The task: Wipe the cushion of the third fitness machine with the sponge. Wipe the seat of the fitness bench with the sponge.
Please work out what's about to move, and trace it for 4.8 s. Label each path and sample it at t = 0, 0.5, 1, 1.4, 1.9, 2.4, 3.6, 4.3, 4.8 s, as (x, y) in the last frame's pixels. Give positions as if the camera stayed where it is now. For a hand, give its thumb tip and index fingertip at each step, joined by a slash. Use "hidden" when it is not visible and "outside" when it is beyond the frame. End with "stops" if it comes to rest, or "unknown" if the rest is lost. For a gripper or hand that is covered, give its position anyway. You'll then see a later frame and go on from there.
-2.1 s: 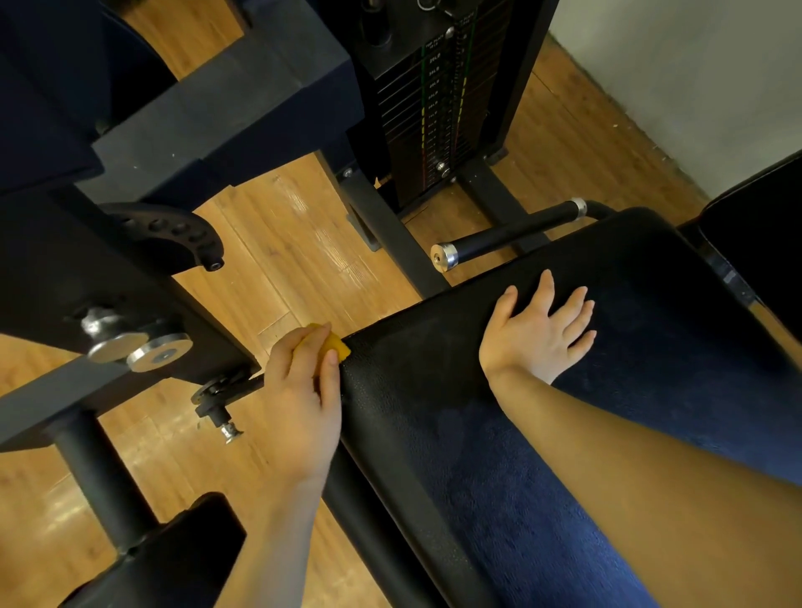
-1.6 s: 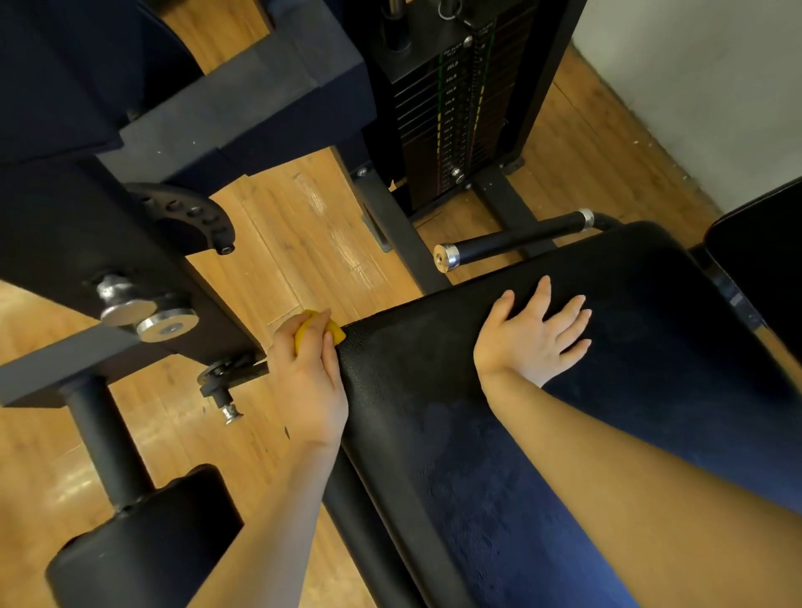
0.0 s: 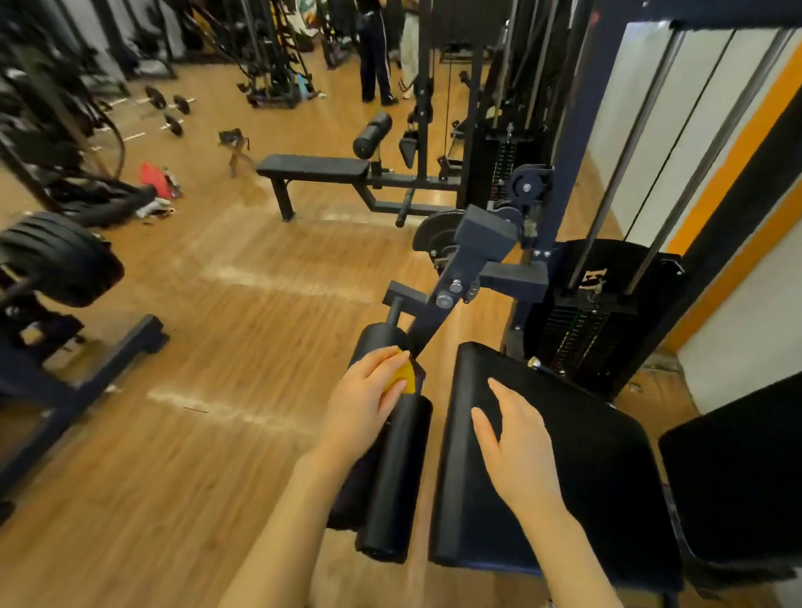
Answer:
yellow sponge: (403, 375) (174, 349) (95, 295) (93, 213) (120, 159) (162, 123) (246, 104) (271, 150) (274, 158)
left hand: (400, 384)/(403, 355) (172, 356)/(177, 330) (95, 300)/(96, 280) (93, 215)/(93, 203) (121, 161)/(121, 155) (160, 125)/(162, 120) (245, 104)/(246, 103) (271, 151)/(271, 148) (274, 159)/(274, 156)
right hand: (474, 408)/(489, 372) (229, 347)/(252, 317) (136, 297)/(153, 273) (118, 210)/(135, 203) (146, 162)/(154, 152) (182, 125)/(191, 119) (256, 111)/(261, 107) (286, 156)/(289, 152) (286, 161)/(291, 161)

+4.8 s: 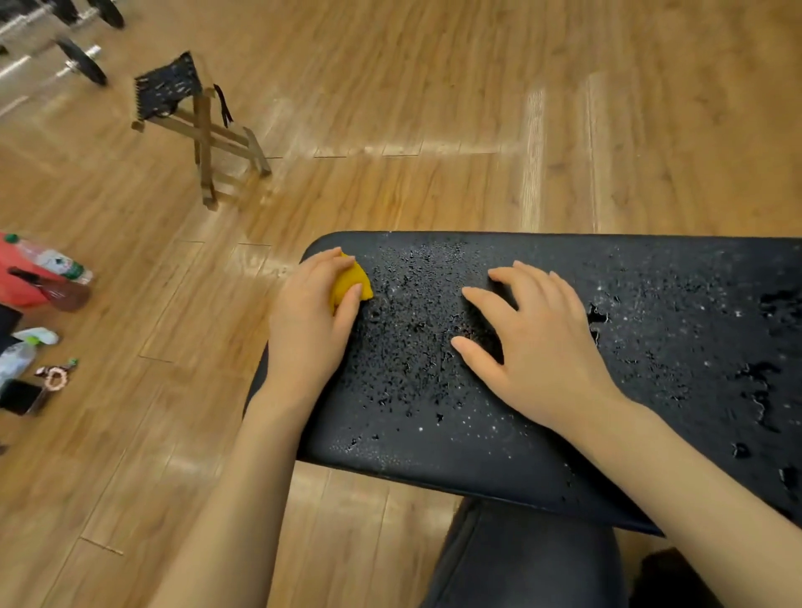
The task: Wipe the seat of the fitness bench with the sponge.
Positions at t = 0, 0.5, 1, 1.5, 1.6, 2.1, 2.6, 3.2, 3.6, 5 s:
yellow sponge: (350, 282) (351, 282) (355, 251) (346, 245) (339, 256) (337, 250) (338, 254) (356, 251) (348, 303) (388, 262)
left hand: (355, 290)/(350, 262) (358, 291)/(349, 267) (355, 256)/(349, 236) (341, 243)/(341, 225) (333, 261)/(333, 244) (332, 249)/(331, 233) (345, 260)/(335, 234) (360, 255)/(355, 239) (353, 317)/(345, 287) (392, 271)/(385, 243)
right hand: (460, 335)/(474, 297) (433, 316)/(446, 278) (434, 311)/(447, 276) stops

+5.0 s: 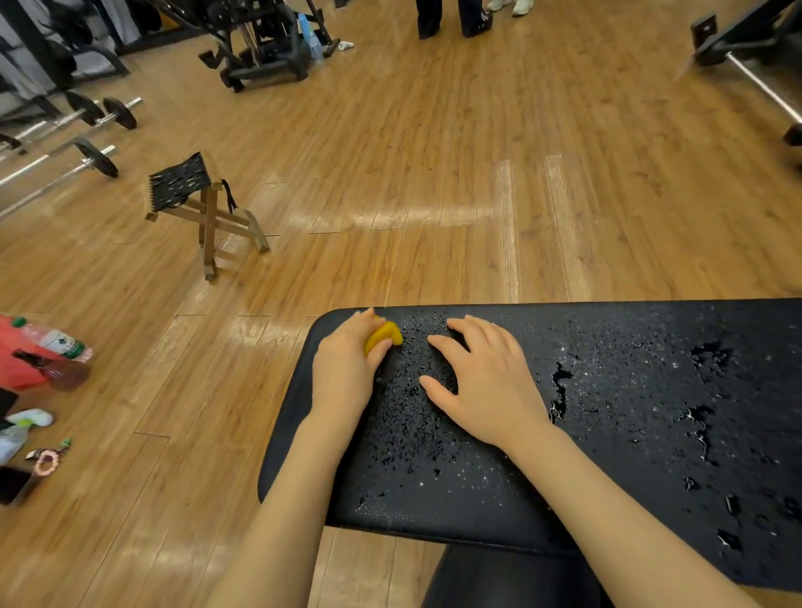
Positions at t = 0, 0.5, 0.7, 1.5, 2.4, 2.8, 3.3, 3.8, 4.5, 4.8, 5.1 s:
yellow sponge: (383, 335) (380, 363) (393, 329) (420, 320) (427, 360) (433, 351) (427, 383) (419, 415) (410, 388) (397, 432) (393, 365)
left hand: (387, 342)/(381, 318) (383, 374)/(380, 347) (394, 333)/(390, 310) (419, 320)/(415, 297) (427, 371)/(428, 347) (428, 353)/(425, 328) (424, 396)/(420, 368) (416, 425)/(413, 397) (409, 395)/(405, 370) (393, 447)/(392, 417) (391, 371)/(386, 347)
right hand: (425, 375)/(435, 341) (428, 378)/(437, 339) (458, 381)/(466, 340) (471, 380)/(483, 343) stops

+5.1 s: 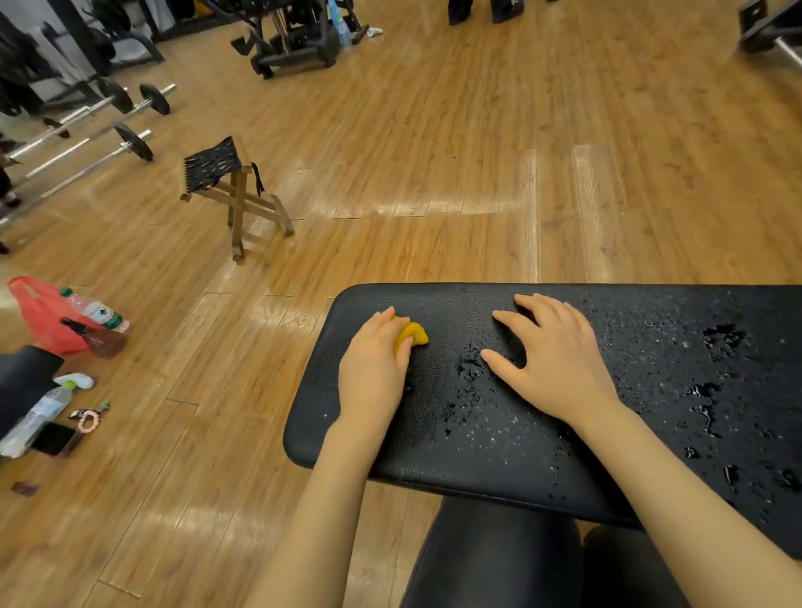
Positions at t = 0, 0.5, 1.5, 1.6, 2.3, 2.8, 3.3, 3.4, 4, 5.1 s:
yellow sponge: (410, 336) (391, 367) (340, 400) (340, 376) (335, 382) (392, 386) (415, 378) (418, 378) (454, 398) (445, 343)
left hand: (407, 341)/(404, 319) (387, 376)/(387, 354) (336, 413)/(338, 389) (337, 385)/(337, 364) (331, 393)/(332, 377) (387, 394)/(385, 373) (409, 388)/(404, 368) (413, 396)/(407, 372) (450, 415)/(448, 391) (412, 303)/(411, 286)

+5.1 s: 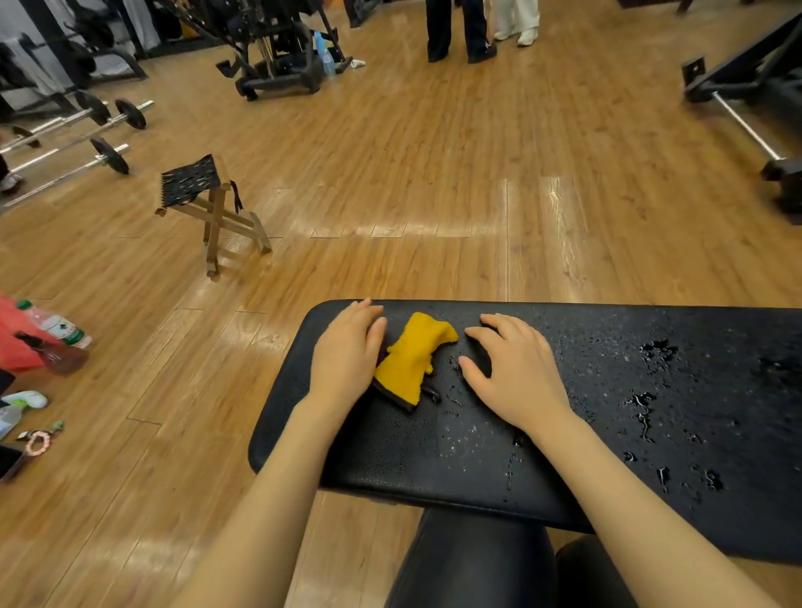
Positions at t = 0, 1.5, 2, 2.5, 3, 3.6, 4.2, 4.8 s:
yellow sponge: (411, 357) (445, 311) (458, 346) (479, 365) (471, 317) (482, 309) (497, 313) (524, 315)
left hand: (380, 318)/(380, 302) (395, 321)/(399, 312) (396, 318)/(399, 308) (394, 321)/(399, 310) (425, 348)/(412, 323) (424, 351)/(412, 328) stops
right hand: (461, 357)/(470, 328) (447, 320)/(440, 291) (452, 356)/(453, 333) (472, 373)/(469, 350) (469, 317)/(469, 298) (478, 301)/(476, 289) (494, 313)/(495, 293) (517, 311)/(522, 293)

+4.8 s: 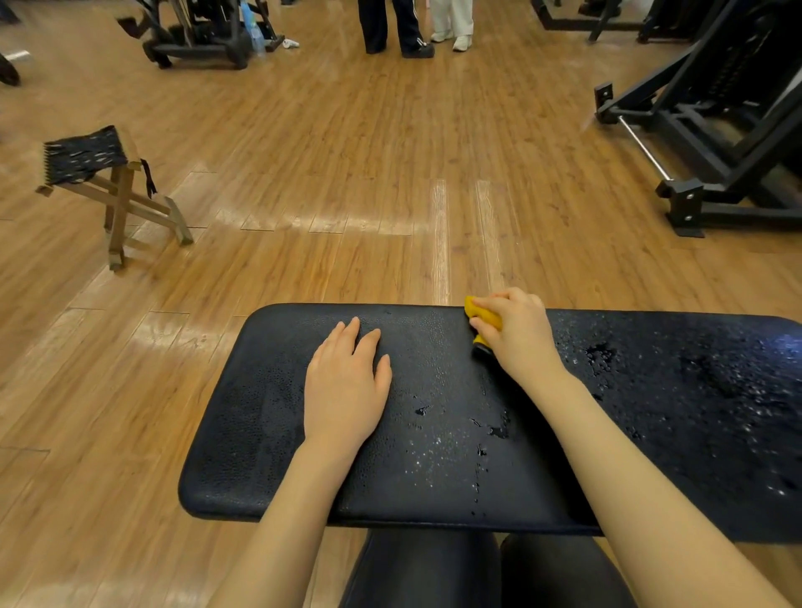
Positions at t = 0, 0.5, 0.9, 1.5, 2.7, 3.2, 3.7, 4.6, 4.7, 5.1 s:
yellow sponge: (481, 320) (498, 324) (517, 371) (519, 416) (481, 438) (462, 436) (450, 438) (421, 462) (407, 438) (422, 523)
left hand: (379, 360)/(368, 336) (378, 362)/(369, 338) (377, 363)/(369, 340) (375, 364)/(370, 341) (375, 366)/(371, 346) (375, 367)/(371, 347) (378, 374)/(371, 340) (369, 393)/(365, 365) stops
right hand: (475, 316)/(479, 298) (490, 322)/(491, 303) (510, 375)/(510, 352) (509, 422)/(505, 396) (473, 448)/(463, 424) (454, 444)/(444, 418) (444, 444)/(433, 422) (415, 465)/(417, 441) (403, 447)/(407, 424) (418, 534)/(406, 497)

